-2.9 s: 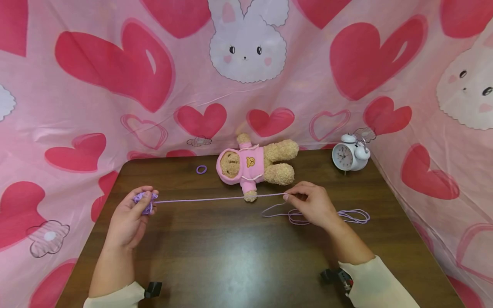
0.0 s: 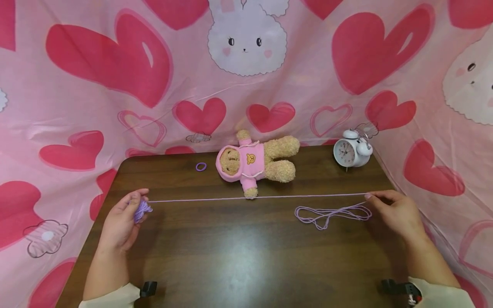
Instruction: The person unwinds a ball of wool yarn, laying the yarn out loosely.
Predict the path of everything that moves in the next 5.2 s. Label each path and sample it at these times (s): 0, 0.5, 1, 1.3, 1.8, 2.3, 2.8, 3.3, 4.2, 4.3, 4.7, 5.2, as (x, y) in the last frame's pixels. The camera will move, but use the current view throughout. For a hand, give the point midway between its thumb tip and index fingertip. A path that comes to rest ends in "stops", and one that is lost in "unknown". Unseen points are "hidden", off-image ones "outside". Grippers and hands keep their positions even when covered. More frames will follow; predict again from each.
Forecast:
purple yarn ball: (142, 210) (142, 212) (139, 212) (141, 213) (146, 206) (148, 204) (150, 199) (155, 195) (163, 195) (163, 195) (163, 192) (163, 191)
left hand: (141, 194) (137, 197) (132, 197) (135, 196) (142, 198) (146, 200) (150, 196) (151, 191) (161, 192) (162, 191) (162, 189) (161, 187)
right hand: (372, 196) (374, 200) (375, 206) (375, 209) (375, 210) (377, 207) (354, 202) (314, 205) (257, 208) (251, 209) (231, 215) (217, 220)

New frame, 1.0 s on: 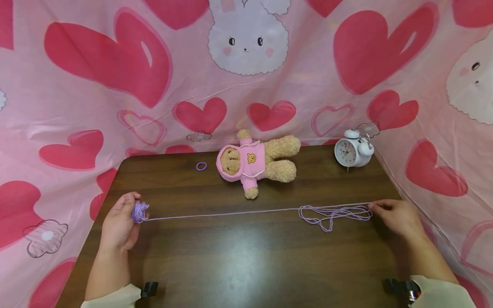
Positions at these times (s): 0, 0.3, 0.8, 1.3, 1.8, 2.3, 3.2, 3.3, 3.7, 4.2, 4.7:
purple yarn ball: (139, 212) (141, 213) (146, 206) (149, 204) (150, 199) (155, 195) (164, 195) stops
left hand: (132, 197) (135, 196) (142, 198) (147, 200) (150, 196) (152, 191) (161, 192) stops
right hand: (376, 207) (376, 210) (376, 211) (379, 207) (355, 203) (315, 205) (257, 208) (252, 209) (231, 215) (218, 220) (222, 216)

